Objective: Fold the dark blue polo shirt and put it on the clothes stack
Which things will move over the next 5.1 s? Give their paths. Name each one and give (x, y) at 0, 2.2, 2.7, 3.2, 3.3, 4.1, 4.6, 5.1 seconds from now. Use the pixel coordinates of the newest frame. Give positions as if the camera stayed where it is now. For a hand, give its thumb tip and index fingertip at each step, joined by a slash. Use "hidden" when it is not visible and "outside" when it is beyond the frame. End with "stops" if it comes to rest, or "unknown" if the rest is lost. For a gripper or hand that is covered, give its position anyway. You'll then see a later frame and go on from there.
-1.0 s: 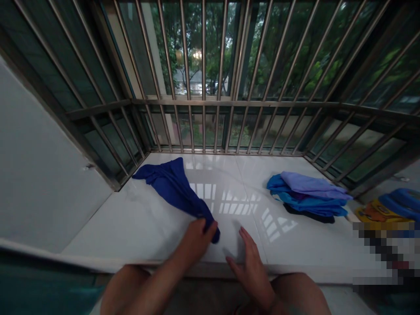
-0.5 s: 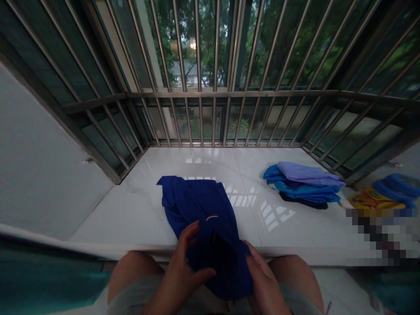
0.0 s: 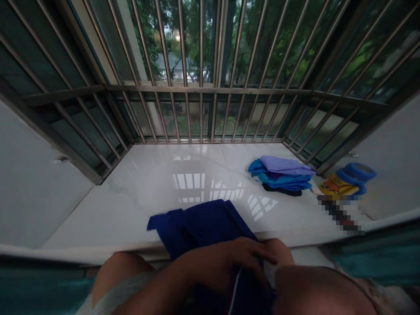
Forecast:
dark blue polo shirt: (207, 233) (185, 254) (211, 241) (206, 245) (201, 246) (197, 219) (195, 208) (197, 203)
left hand: (255, 292)/(273, 279) (200, 267)/(191, 214) unknown

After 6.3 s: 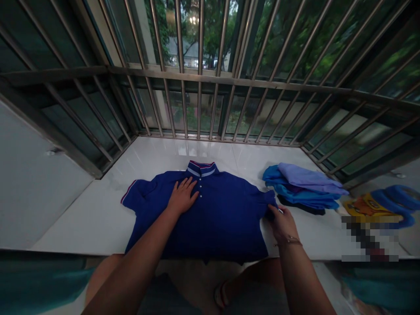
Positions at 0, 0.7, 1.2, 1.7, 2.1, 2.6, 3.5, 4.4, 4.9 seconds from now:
dark blue polo shirt: (202, 213) (198, 215) (192, 216) (202, 219) (202, 218) (200, 218) (198, 217) (203, 223) (203, 227)
left hand: (197, 192)/(197, 181) (198, 192)/(197, 181) (141, 191)/(124, 193) (174, 221)/(174, 206) (156, 223)/(163, 210) (148, 219)/(148, 221) (143, 219)/(150, 214) (145, 216)/(148, 217) (144, 203)/(150, 200)
right hand: (269, 202)/(274, 204) (238, 227)/(238, 211) (238, 226)/(239, 214) (239, 226)/(239, 215) (239, 225)/(239, 216) (217, 211)/(215, 210) (170, 170)/(169, 170) (217, 190)/(219, 189) (238, 192)/(233, 190)

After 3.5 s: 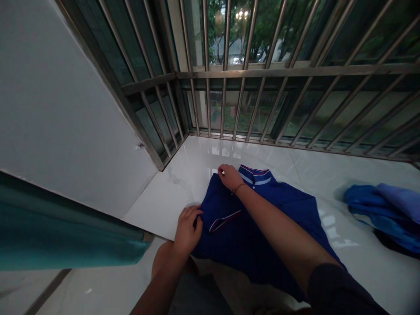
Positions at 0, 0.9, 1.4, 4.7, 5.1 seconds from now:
dark blue polo shirt: (253, 229) (262, 239) (260, 243) (262, 289) (262, 235)
left hand: (198, 217)/(203, 213) (200, 214)/(202, 216) (199, 202)/(203, 199) outside (212, 202)/(214, 194)
right hand: (220, 172)/(219, 171) (280, 204)/(281, 204) (308, 212)/(299, 208) outside (332, 222)/(329, 202)

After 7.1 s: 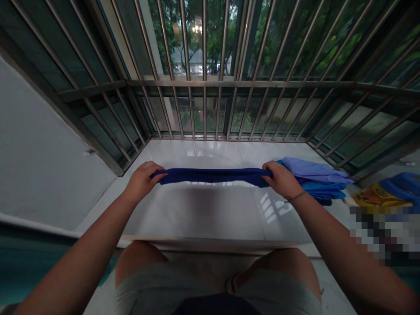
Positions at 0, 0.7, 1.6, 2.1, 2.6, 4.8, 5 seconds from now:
dark blue polo shirt: (211, 176) (222, 195) (196, 195) (197, 194) (195, 192) (303, 165) (309, 165)
left hand: (166, 174)/(164, 172) (166, 208)/(167, 208) (162, 198)/(169, 198) (179, 179)/(175, 181) (169, 181)/(168, 182) (176, 212)/(176, 210) (175, 212)/(176, 210)
right hand: (261, 174)/(261, 171) (272, 200)/(281, 204) (173, 210)/(166, 208) (174, 210)/(169, 208) (169, 214)/(168, 212) (312, 155)/(326, 153) (288, 169)/(298, 165)

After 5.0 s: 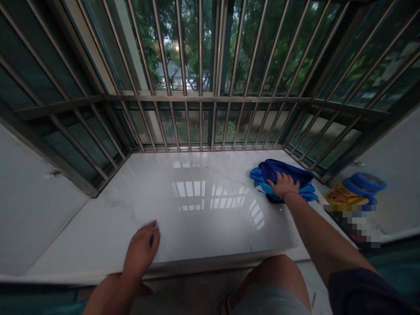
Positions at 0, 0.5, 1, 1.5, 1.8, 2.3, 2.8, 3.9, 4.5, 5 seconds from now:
left hand: (158, 232)/(159, 230) (158, 233)/(159, 230) (158, 232)/(160, 230) (157, 233)/(160, 230) (157, 233)/(160, 230) (157, 233)/(160, 229) (157, 233)/(160, 230) (155, 231)/(158, 230) (161, 226)/(155, 214) (160, 226)/(155, 216)
right hand: (269, 176)/(277, 171) (264, 214)/(268, 203) (276, 232)/(270, 223) (276, 231)/(270, 224) (276, 231)/(270, 224) (275, 231)/(270, 224) (275, 232)/(270, 224) (276, 233)/(270, 226) (275, 232)/(270, 225) (261, 232)/(265, 222)

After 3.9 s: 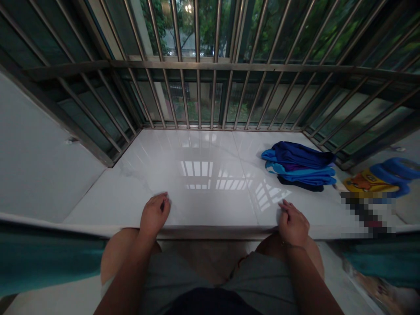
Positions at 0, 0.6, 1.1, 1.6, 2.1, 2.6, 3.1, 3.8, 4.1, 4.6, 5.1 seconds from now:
left hand: (168, 200)/(170, 200) (172, 196)/(166, 186) (171, 196)/(167, 187) (171, 197)/(166, 188) (171, 197)/(165, 189) (171, 197)/(165, 189) (171, 197)/(165, 189) (171, 197)/(165, 189) (171, 197)/(166, 189) (171, 197)/(166, 188) (193, 167)/(189, 163)
right hand: (284, 211)/(279, 205) (284, 210)/(279, 204) (269, 210)/(273, 202) (271, 211)/(274, 203) (272, 211)/(275, 203) (272, 211)/(275, 203) (272, 211)/(274, 204) (292, 185)/(297, 185) (297, 181)/(298, 184) (304, 154)/(318, 154) (305, 136)/(301, 134)

